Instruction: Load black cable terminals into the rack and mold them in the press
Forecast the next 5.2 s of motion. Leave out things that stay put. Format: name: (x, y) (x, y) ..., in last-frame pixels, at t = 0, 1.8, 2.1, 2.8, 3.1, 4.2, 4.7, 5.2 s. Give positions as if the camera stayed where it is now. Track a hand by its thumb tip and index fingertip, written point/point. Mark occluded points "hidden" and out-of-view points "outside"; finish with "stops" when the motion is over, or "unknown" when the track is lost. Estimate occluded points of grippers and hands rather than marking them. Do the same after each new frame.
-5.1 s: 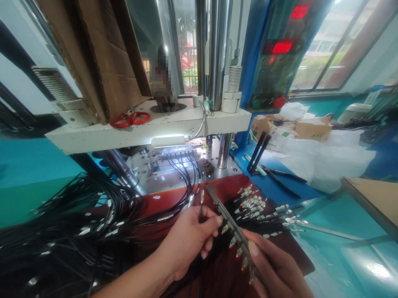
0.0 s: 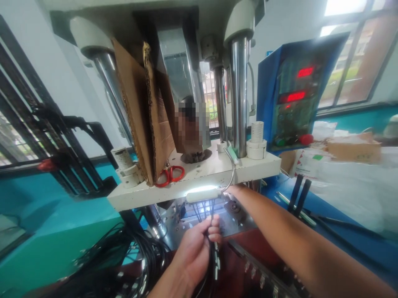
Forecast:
long metal terminal rack: (258, 267) (258, 267) (258, 267) (258, 267) (258, 267) (258, 267) (258, 267) (284, 289)
long metal terminal rack: hidden (193, 230) (191, 232) (184, 231) (181, 232) (198, 227) stops
small plastic molding scrap: hidden hidden hidden (181, 222) (180, 228) outside hidden hidden

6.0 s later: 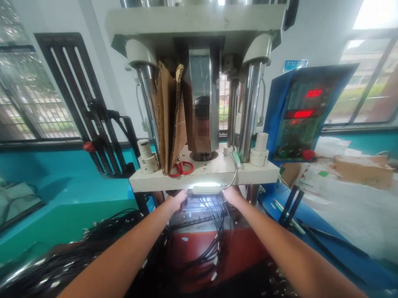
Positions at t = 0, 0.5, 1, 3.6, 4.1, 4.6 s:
long metal terminal rack: (205, 199) (205, 199) (204, 199) (212, 199) stops

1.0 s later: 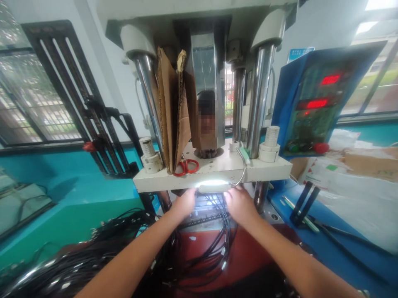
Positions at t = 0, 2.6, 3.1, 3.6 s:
long metal terminal rack: (210, 197) (218, 198) stops
left hand: (200, 196)/(200, 191) (219, 189)/(218, 186) unknown

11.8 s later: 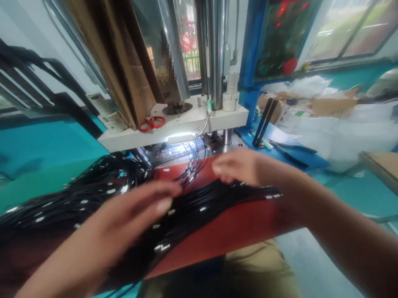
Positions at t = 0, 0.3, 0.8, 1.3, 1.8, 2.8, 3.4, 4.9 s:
handful of black cables: (202, 197) (202, 197) (202, 197) (202, 197) (194, 198) (197, 195) (195, 191) (197, 192)
right hand: (221, 182)/(228, 185) (190, 153)/(196, 158) (185, 154)/(189, 154) (191, 162)/(187, 158) (201, 192)/(199, 190) (204, 191)/(204, 192) (203, 187)/(203, 188) (206, 186)/(204, 190)

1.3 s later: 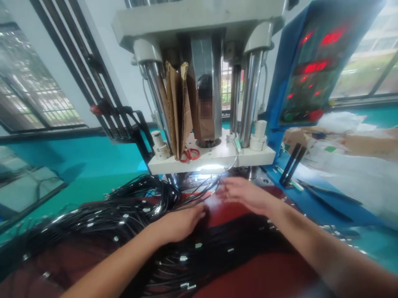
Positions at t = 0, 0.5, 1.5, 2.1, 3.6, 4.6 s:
handful of black cables: (221, 228) (218, 231) (220, 228) (219, 223) (220, 224) (208, 209)
left hand: (206, 214)/(211, 210) (204, 239)/(206, 229) (206, 235)/(205, 232) (206, 231)/(205, 231) (205, 233)/(211, 228) unknown
right hand: (224, 195)/(220, 190) (229, 227)/(227, 224) (232, 227)/(232, 227) (232, 222)/(232, 223) (234, 221)/(232, 225) (229, 208)/(227, 201)

